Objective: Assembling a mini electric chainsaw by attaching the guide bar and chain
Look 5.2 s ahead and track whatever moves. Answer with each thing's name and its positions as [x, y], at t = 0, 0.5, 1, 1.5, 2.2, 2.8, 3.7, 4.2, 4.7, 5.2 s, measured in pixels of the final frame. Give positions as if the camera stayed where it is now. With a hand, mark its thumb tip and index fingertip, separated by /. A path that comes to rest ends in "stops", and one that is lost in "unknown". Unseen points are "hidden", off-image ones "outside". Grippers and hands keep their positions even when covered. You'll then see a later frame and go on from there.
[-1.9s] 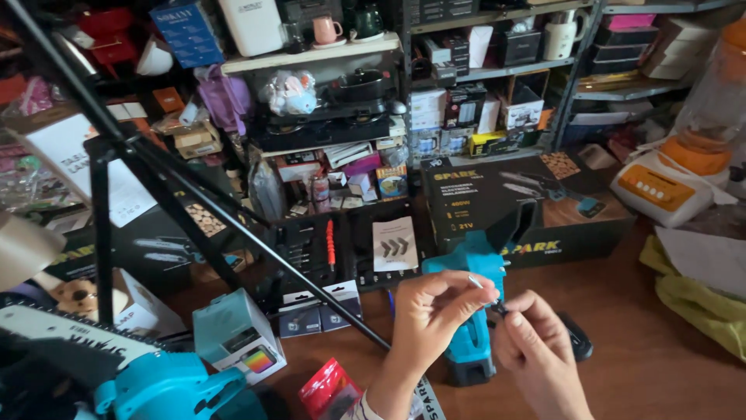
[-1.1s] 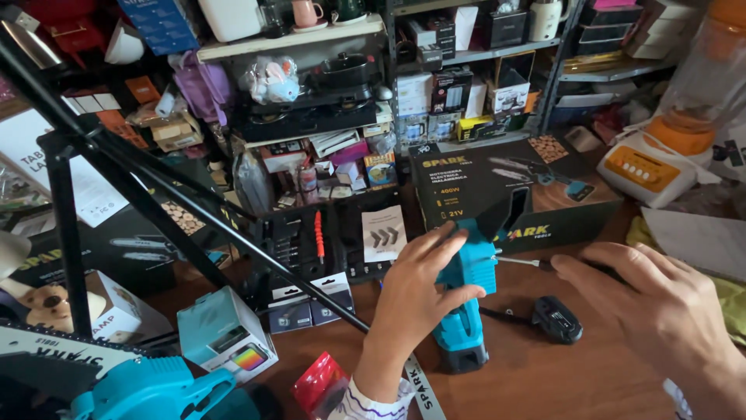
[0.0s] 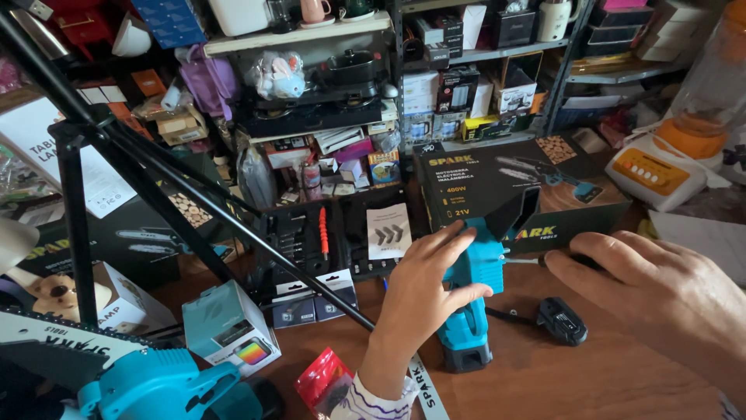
black-handled screwdriver: [545, 261] [547, 259] [547, 258] [544, 258] [540, 259] [529, 258] [545, 247] [524, 254] [514, 254] [517, 252]
teal mini chainsaw body with black guard: [474, 283] [475, 284] [474, 282] [474, 282] [478, 269] [478, 271] [476, 280] stops
left hand: [489, 289]/[472, 231] [490, 291]/[473, 231] [489, 290]/[472, 230] [490, 290]/[473, 231] [504, 261]/[506, 255] [503, 264]/[505, 250] [505, 277]/[474, 229] stops
right hand: [600, 276]/[560, 260] [599, 275]/[563, 258] [607, 278]/[562, 255] [603, 278]/[560, 254] [596, 268]/[553, 258] [564, 259]/[542, 249] [540, 254]/[538, 252] [553, 261]/[545, 249] [549, 264]/[535, 253] [546, 243]/[554, 252]

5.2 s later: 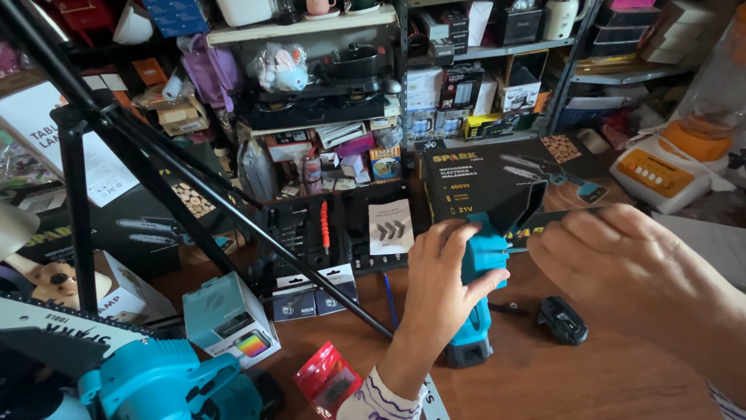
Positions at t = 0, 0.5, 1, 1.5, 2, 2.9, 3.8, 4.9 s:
right hand: [551, 242]/[560, 251] [586, 241]/[566, 248] [572, 256]/[580, 272] [567, 262]/[564, 254] [571, 252]/[550, 252] [566, 252]/[577, 269] [570, 237]/[565, 253] [569, 244]/[575, 268]

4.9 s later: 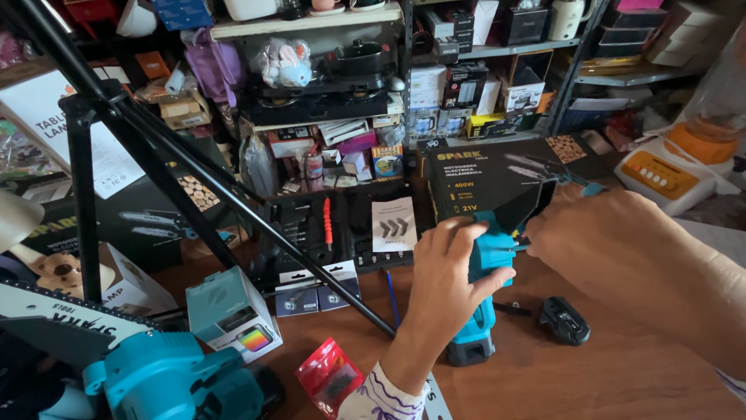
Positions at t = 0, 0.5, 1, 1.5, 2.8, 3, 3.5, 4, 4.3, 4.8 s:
black-handled screwdriver: [523, 247] [520, 245] hidden hidden [540, 242] [544, 243] [541, 242] [529, 241] stops
teal mini chainsaw body with black guard: [483, 275] [485, 273] [487, 266] [485, 259] [487, 268] stops
left hand: [511, 273]/[484, 229] [512, 271]/[484, 228] [529, 258]/[523, 236] [519, 240]/[518, 245] [514, 269]/[494, 224] stops
right hand: [572, 245]/[577, 268] [582, 229]/[575, 263] [552, 245]/[547, 241] [549, 259]/[558, 237] [557, 258]/[600, 258] [555, 255]/[604, 254] [548, 250]/[605, 247] [546, 242]/[619, 253] [542, 238]/[592, 211] [599, 241]/[570, 238]

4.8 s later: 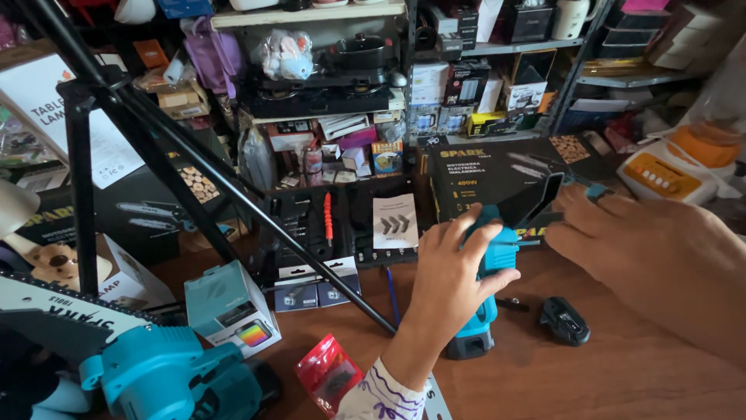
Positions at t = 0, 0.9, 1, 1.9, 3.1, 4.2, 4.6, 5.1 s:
black-handled screwdriver: [534, 243] [536, 244] [536, 244] [531, 244] [526, 241] [528, 238] [528, 238] [598, 259]
right hand: [603, 244]/[574, 240] [600, 249]/[587, 256] [596, 243]/[593, 253] [604, 233]/[606, 262] [569, 247]/[571, 252] [566, 240]/[581, 249] [545, 235]/[562, 234] [598, 267]/[597, 264]

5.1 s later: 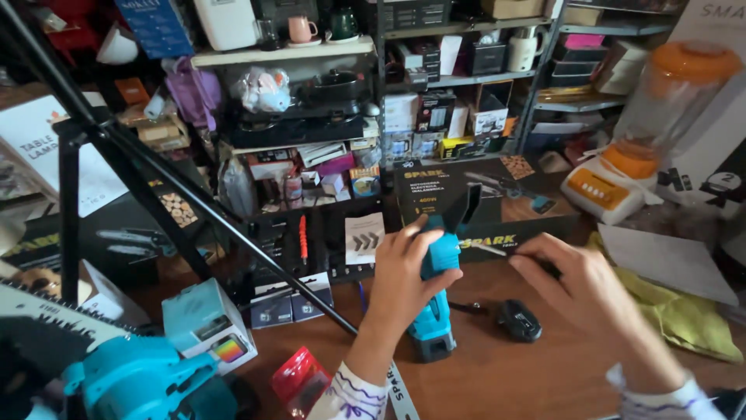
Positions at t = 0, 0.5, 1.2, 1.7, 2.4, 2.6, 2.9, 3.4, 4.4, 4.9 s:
black-handled screwdriver: [519, 257] [579, 300] [592, 305] [577, 309] [577, 317] [577, 318] [569, 315] [561, 323] stops
teal mini chainsaw body with black guard: [438, 278] [448, 277] [464, 276] [465, 273] [457, 283] [451, 283] [434, 293] stops
silver SPARK guide bar: [397, 387] [397, 387] [397, 387] [397, 387] [397, 387] [397, 387] [397, 387] [397, 387] [433, 367] [425, 342]
left hand: [462, 271]/[441, 232] [461, 264]/[460, 238] [470, 256]/[470, 243] [506, 280]/[441, 227] [441, 278]/[437, 228] [432, 277]/[431, 228] [422, 287]/[402, 246] [347, 371]/[348, 360] [389, 376]/[386, 364] [432, 359]/[436, 347]
right hand: [517, 263]/[519, 261] [553, 301]/[551, 284] [559, 310]/[560, 294] [560, 323]/[561, 302] [557, 320]/[562, 305] [555, 317]/[564, 305] [556, 316]/[567, 302] [547, 322]/[542, 326] outside/[466, 407] [463, 417]/[464, 390]

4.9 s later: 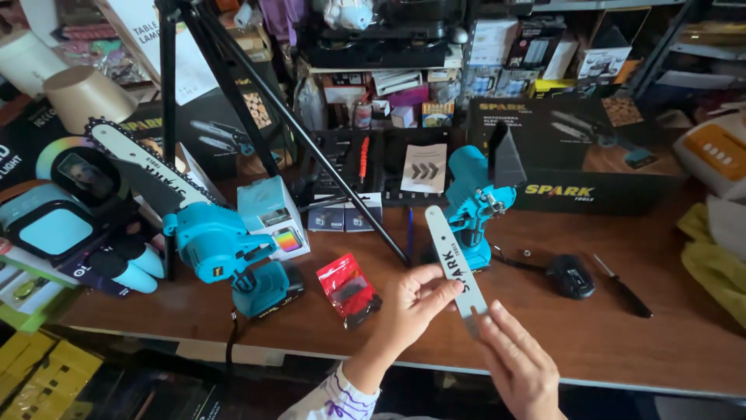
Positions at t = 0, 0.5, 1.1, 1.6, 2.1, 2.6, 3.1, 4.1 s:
silver SPARK guide bar: [457, 271] [463, 250] [456, 164] [462, 163] [460, 155] [458, 157] [465, 160] [470, 158]
left hand: [459, 286]/[466, 277] [467, 274]/[471, 264] [467, 182]/[462, 178] [473, 178]/[467, 173] [467, 174]/[463, 165] [465, 175]/[459, 162] [470, 178]/[464, 167] [479, 180]/[467, 170]
right hand: [479, 346]/[486, 322] [491, 315]/[496, 297] [489, 207]/[497, 200] [494, 205]/[501, 195] [491, 206]/[501, 193] [483, 208]/[496, 194] stops

